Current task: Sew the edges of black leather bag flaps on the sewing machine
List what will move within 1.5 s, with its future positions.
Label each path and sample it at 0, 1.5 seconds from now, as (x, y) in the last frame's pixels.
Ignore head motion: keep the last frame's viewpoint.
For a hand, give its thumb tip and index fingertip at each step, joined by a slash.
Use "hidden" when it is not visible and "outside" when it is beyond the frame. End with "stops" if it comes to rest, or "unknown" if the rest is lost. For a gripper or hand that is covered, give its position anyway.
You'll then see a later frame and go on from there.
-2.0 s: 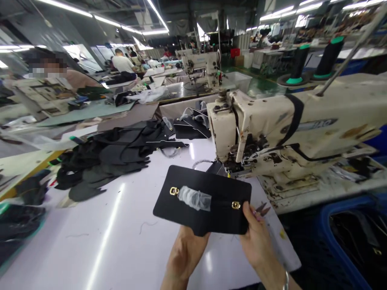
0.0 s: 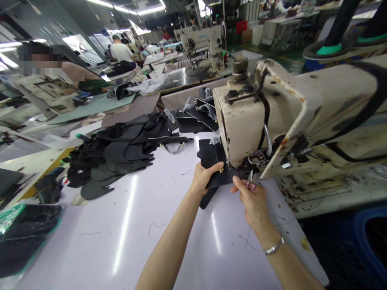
black leather bag flap with gold buckles and wrapped handle: (215, 165) (210, 174)
left hand: (225, 163)/(219, 159) (217, 169)/(215, 171)

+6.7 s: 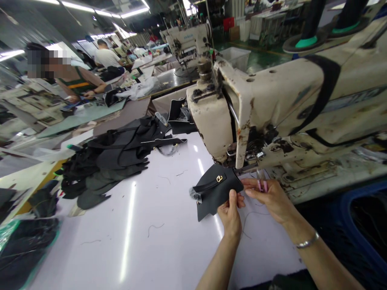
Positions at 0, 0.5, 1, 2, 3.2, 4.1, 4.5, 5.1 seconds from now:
black leather bag flap with gold buckles and wrapped handle: (218, 189) (217, 189) (217, 186) (207, 189) (206, 179) (203, 176) (202, 181) (237, 209)
small pink-handled thread scissors: (262, 183) (256, 183) (256, 183) (252, 183) (247, 174) (238, 175) (237, 175) (248, 177)
left hand: (232, 191)/(241, 198) (233, 190)/(241, 198) (216, 200)/(213, 185) (230, 169)/(226, 169) (228, 171)/(228, 167) (226, 168)/(226, 164) (225, 166)/(225, 164) (226, 173)/(229, 173)
right hand: (244, 191)/(242, 184) (239, 189)/(238, 195) (238, 185)/(240, 194) (235, 183)/(239, 195) (230, 172)/(233, 181) (223, 167)/(230, 183) (223, 168)/(229, 183) (230, 175)/(235, 183)

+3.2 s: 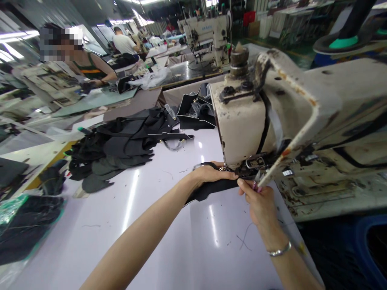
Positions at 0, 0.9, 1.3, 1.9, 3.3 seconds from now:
black leather bag flap with gold buckles and wrapped handle: (211, 182) (209, 179) (207, 184) (242, 220) (248, 228)
small pink-handled thread scissors: (256, 184) (247, 183) (245, 183) (258, 187) (261, 202)
left hand: (236, 177)/(236, 172) (233, 174)/(234, 168) (233, 171)/(232, 168) (234, 179)/(235, 179) (237, 216)/(244, 212)
right hand: (238, 179)/(239, 189) (232, 173)/(237, 190) (231, 174)/(236, 190) (238, 182)/(242, 191) (239, 206)/(239, 206)

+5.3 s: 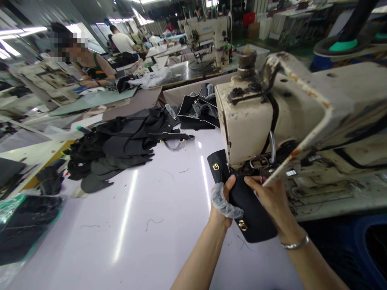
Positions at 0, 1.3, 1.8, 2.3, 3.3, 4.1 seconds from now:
black leather bag flap with gold buckles and wrapped handle: (241, 198) (229, 186) (221, 183) (220, 182) (224, 183) (228, 185)
small pink-handled thread scissors: (264, 180) (258, 180) (255, 177) (255, 181) (248, 184) (254, 180)
right hand: (245, 177)/(247, 187) (240, 174)/(245, 187) (238, 174)/(242, 185) (237, 174)/(237, 183) (231, 179)/(234, 192) (233, 180)/(236, 179)

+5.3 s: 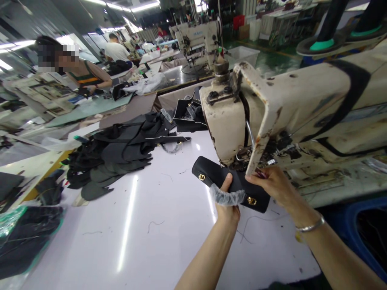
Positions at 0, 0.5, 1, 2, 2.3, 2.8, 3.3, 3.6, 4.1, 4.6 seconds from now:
black leather bag flap with gold buckles and wrapped handle: (230, 185) (231, 183) (226, 178) (220, 167) (218, 163) (213, 159) (209, 160) (207, 167) (207, 184) (210, 195)
small pink-handled thread scissors: (260, 173) hidden hidden (255, 187) (252, 183) (246, 178) (239, 181) (240, 179) (247, 180) (249, 184)
left hand: (232, 175)/(225, 170) (233, 174)/(225, 170) (231, 169)/(227, 168) (223, 159)/(223, 155) (220, 154)/(220, 153) (218, 151)/(216, 150) (213, 152)/(212, 151) (211, 159)/(211, 157) (208, 180)/(206, 177) (217, 207)/(221, 219)

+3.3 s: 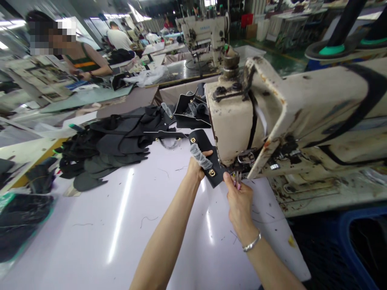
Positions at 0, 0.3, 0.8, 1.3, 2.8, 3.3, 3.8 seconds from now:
black leather bag flap with gold buckles and wrapped handle: (207, 159) (205, 166) (204, 183) (206, 194) (200, 185) (202, 184) (202, 176)
small pink-handled thread scissors: (237, 182) (238, 181) (245, 182) (247, 186) (249, 188) (248, 185) (246, 183)
left hand: (213, 151)/(211, 150) (210, 158)/(209, 156) (205, 179)/(204, 176) (213, 207)/(216, 220) unknown
right hand: (225, 174)/(234, 192) (225, 173)/(232, 190) (228, 174)/(239, 188) (233, 183)/(246, 196) (234, 184)/(236, 195) (233, 180)/(232, 190) (231, 171)/(229, 186)

